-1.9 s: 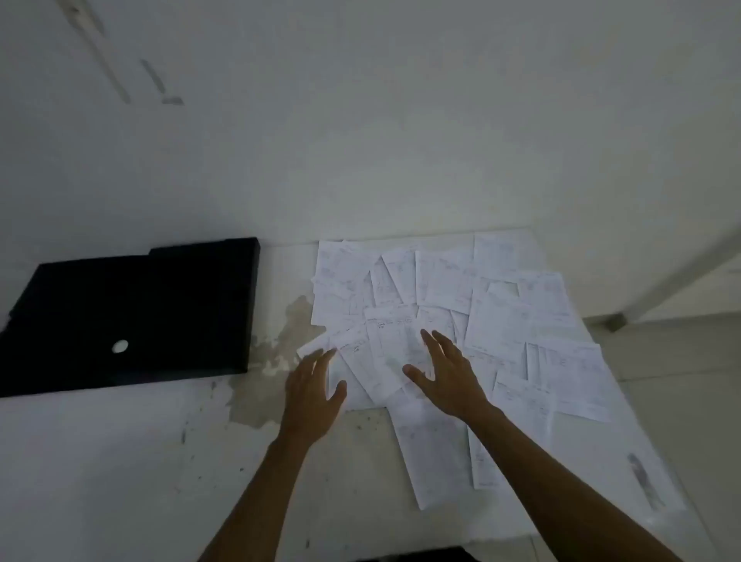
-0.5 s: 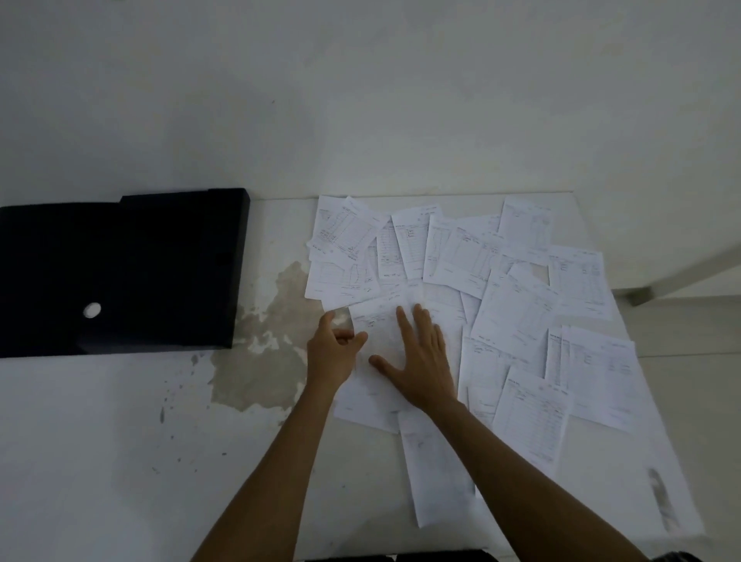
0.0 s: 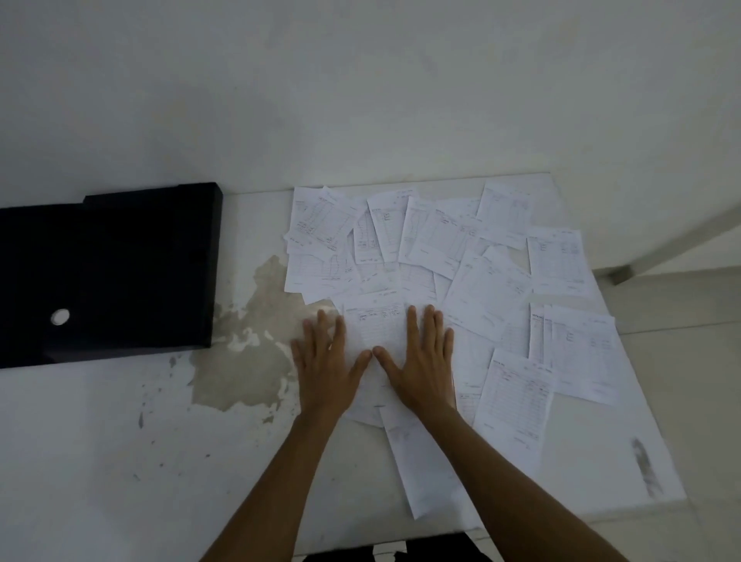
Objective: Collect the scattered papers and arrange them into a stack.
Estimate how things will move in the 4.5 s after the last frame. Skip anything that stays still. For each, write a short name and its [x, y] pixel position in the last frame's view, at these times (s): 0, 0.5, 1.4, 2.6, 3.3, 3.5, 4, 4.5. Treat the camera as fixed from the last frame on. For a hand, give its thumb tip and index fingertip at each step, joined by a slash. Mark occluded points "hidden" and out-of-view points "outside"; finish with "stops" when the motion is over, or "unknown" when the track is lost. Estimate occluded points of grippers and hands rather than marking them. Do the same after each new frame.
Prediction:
stack of white paper receipts: [376, 353] [387, 356] [350, 318] [358, 291] [373, 288] [374, 298] [373, 285] [377, 290]
left hand: [369, 348]/[336, 317] [377, 339]/[344, 304] [346, 292]/[331, 270] [350, 261]/[340, 257] [376, 272]/[362, 253] [364, 271]/[352, 249] [362, 248]/[348, 233] [372, 288]/[369, 275]
right hand: [379, 348]/[417, 307] [384, 346]/[414, 310] [373, 301]/[395, 279] [382, 268]/[382, 268] [408, 281]/[407, 267] [411, 280]/[403, 274] [403, 285]/[395, 274] [462, 293]/[479, 287]

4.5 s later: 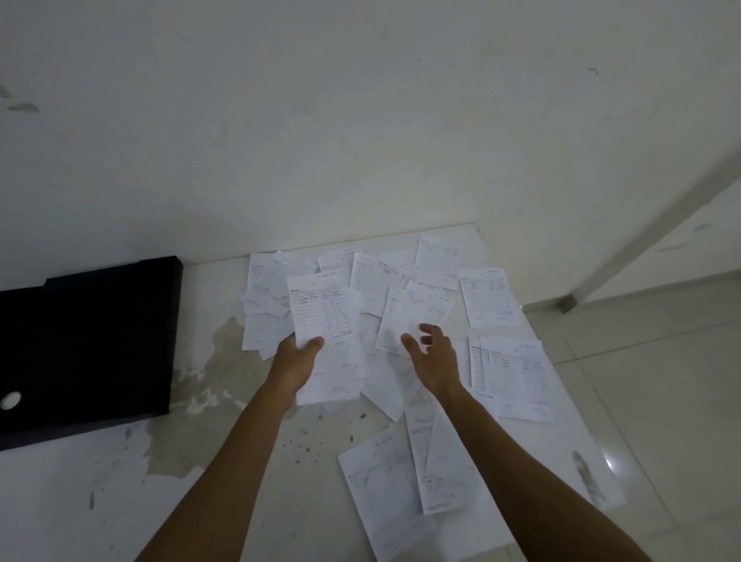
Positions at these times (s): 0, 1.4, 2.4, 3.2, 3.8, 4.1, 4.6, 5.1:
stack of white paper receipts: [325, 338] [317, 304] [297, 296] [331, 285] [348, 296] [365, 303] [404, 303] [383, 304]
bunch of white receipts: [415, 316] [396, 291] [379, 277] [374, 277] hidden hidden hidden hidden
left hand: [320, 336]/[318, 325] [314, 302]/[306, 299] [294, 293]/[293, 295] [324, 279]/[320, 274] [340, 286]/[330, 273] [363, 299]/[355, 285] [403, 294]/[392, 284] [380, 293]/[369, 285]
right hand: [402, 333]/[419, 326] [385, 312]/[429, 291] [383, 283]/[388, 271] [364, 279]/[363, 272] [362, 277]/[363, 267] [369, 286]/[372, 271] [427, 286]/[430, 289] [467, 296]/[517, 290]

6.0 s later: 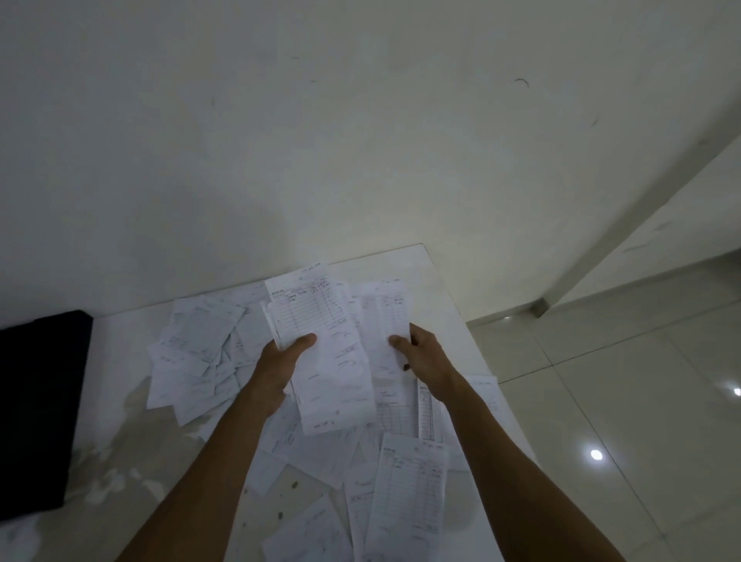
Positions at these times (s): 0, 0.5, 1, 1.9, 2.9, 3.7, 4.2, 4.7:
stack of white paper receipts: [323, 351] [300, 383] [231, 435] [169, 497] [164, 491] [163, 462] [172, 462] [172, 474]
small bunch of white receipts: [318, 452] [318, 452] [318, 452] [286, 429] [294, 400] [291, 390] [256, 426] hidden
left hand: [313, 337]/[306, 327] [297, 363]/[286, 347] [227, 417]/[223, 398] [159, 486]/[157, 471] [155, 479]/[155, 466] [154, 450]/[155, 439] [167, 447]/[173, 432] [162, 458]/[165, 433]
right hand: [393, 338]/[386, 335] [316, 360]/[313, 345] [243, 420]/[248, 399] [238, 461]/[288, 406] [284, 397]/[330, 385] [282, 390]/[307, 369] [247, 417]/[250, 388] [169, 453]/[186, 411]

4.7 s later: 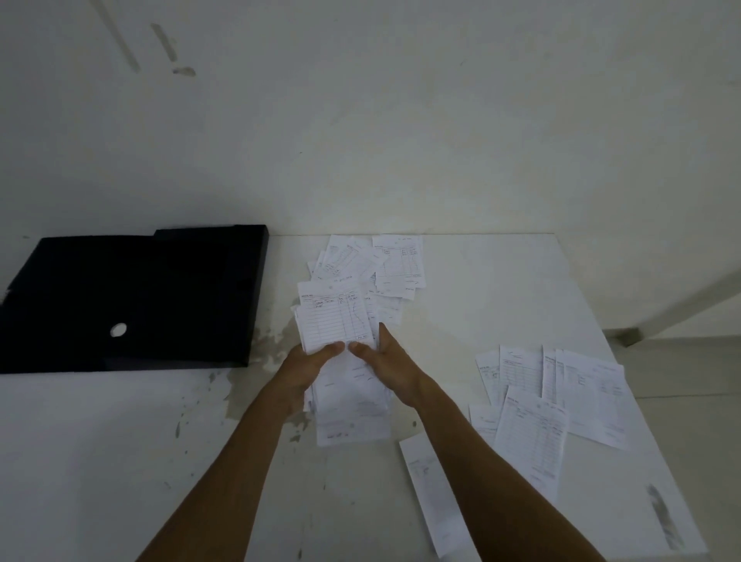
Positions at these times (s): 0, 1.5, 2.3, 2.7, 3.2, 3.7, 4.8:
stack of white paper receipts: [344, 362] [394, 364] [450, 419] [431, 412] [416, 404] [414, 403] [470, 382]
fanned bunch of white receipts: [586, 394] [586, 394] [587, 403] [537, 403] [521, 403] [518, 399] [524, 335]
left hand: [345, 345]/[339, 330] [400, 349]/[395, 342] [451, 402]/[435, 391] [431, 396]/[414, 387] [417, 389]/[404, 382] [414, 387]/[400, 379] [472, 361]/[468, 341]
right hand: [348, 343]/[355, 318] [455, 345]/[441, 345] [559, 402]/[623, 395] [521, 405]/[583, 369] [521, 397]/[558, 372] [524, 380]/[546, 373] [522, 335]/[509, 317]

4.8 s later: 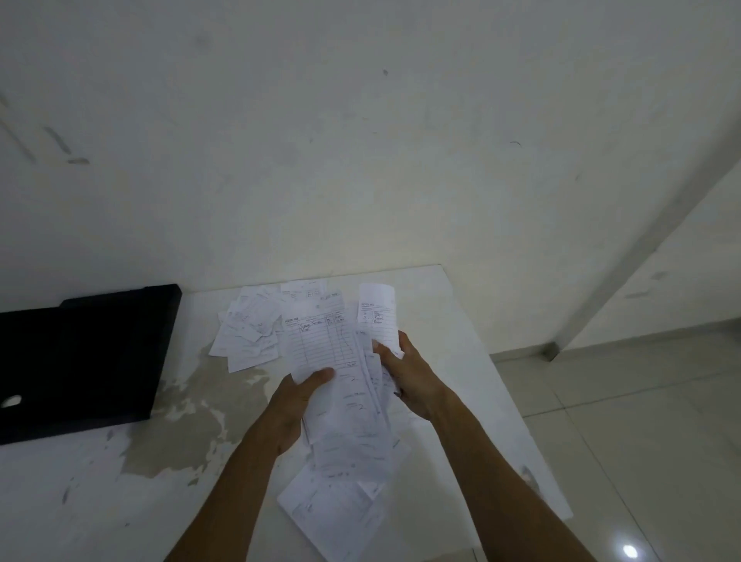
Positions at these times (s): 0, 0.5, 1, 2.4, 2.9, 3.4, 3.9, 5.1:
stack of white paper receipts: [336, 388] [337, 395] [322, 416] [197, 496] [214, 468] [256, 439] [281, 413] [342, 338]
white paper sheet: [332, 512] [332, 512] [332, 512] [303, 509] [374, 429] [380, 423] [369, 393] hidden
left hand: [334, 369]/[331, 353] [328, 371]/[323, 358] [317, 388]/[308, 380] [192, 468]/[189, 464] [210, 442]/[207, 440] [252, 413]/[246, 413] [278, 388]/[273, 383] [242, 327]/[234, 330]
right hand: [368, 340]/[372, 330] [373, 344]/[367, 333] [353, 376]/[358, 372] [315, 512]/[342, 473] [380, 429]/[400, 430] [385, 420]/[421, 415] [375, 389]/[380, 378] [342, 329]/[350, 323]

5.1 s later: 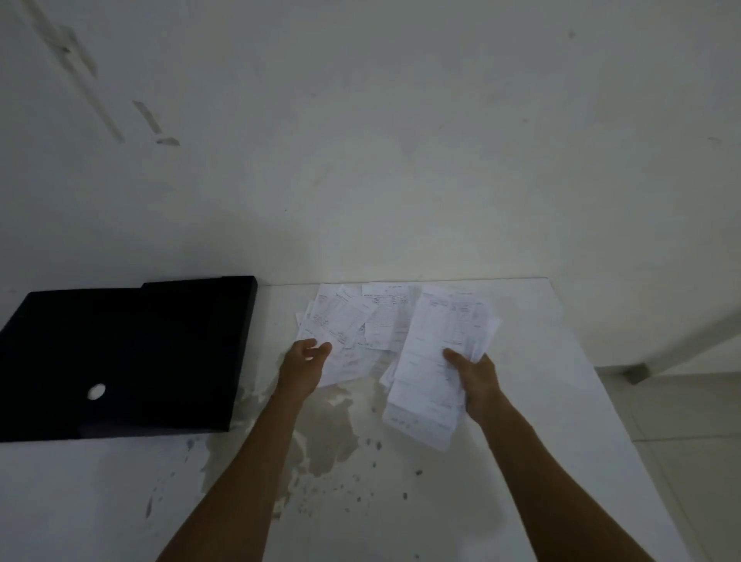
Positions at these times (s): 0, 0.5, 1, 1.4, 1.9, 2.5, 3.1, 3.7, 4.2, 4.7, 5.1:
stack of white paper receipts: [438, 366] [449, 350] [467, 359] [464, 358] [411, 362] [439, 355] [487, 352] [483, 351] [445, 362] [430, 378] [414, 389]
loose pile of white receipts: [339, 330] [343, 333] [365, 350] [362, 356] [393, 366] hidden hidden hidden hidden hidden hidden
few white receipt slips: [387, 315] [387, 315] [387, 315] [387, 315] [387, 315] [387, 315] [407, 318] [410, 334] [393, 354] hidden hidden
left hand: [329, 343]/[316, 342] [364, 315]/[311, 299] [369, 328]/[331, 313] [362, 327]/[346, 314] [406, 340]/[371, 322] [430, 352]/[407, 337] [409, 329]/[363, 316] [407, 333]/[395, 329] [415, 334]/[416, 331] [395, 330]/[412, 335] [407, 339]/[408, 341]
right hand: [441, 357]/[446, 348] [453, 338]/[459, 332] [471, 350]/[474, 342] [467, 347]/[468, 338] [427, 340]/[414, 334] [443, 348]/[448, 336] [491, 346]/[496, 336] [487, 344]/[483, 334] [449, 350]/[440, 335] [443, 363]/[428, 352] [418, 376]/[409, 357]

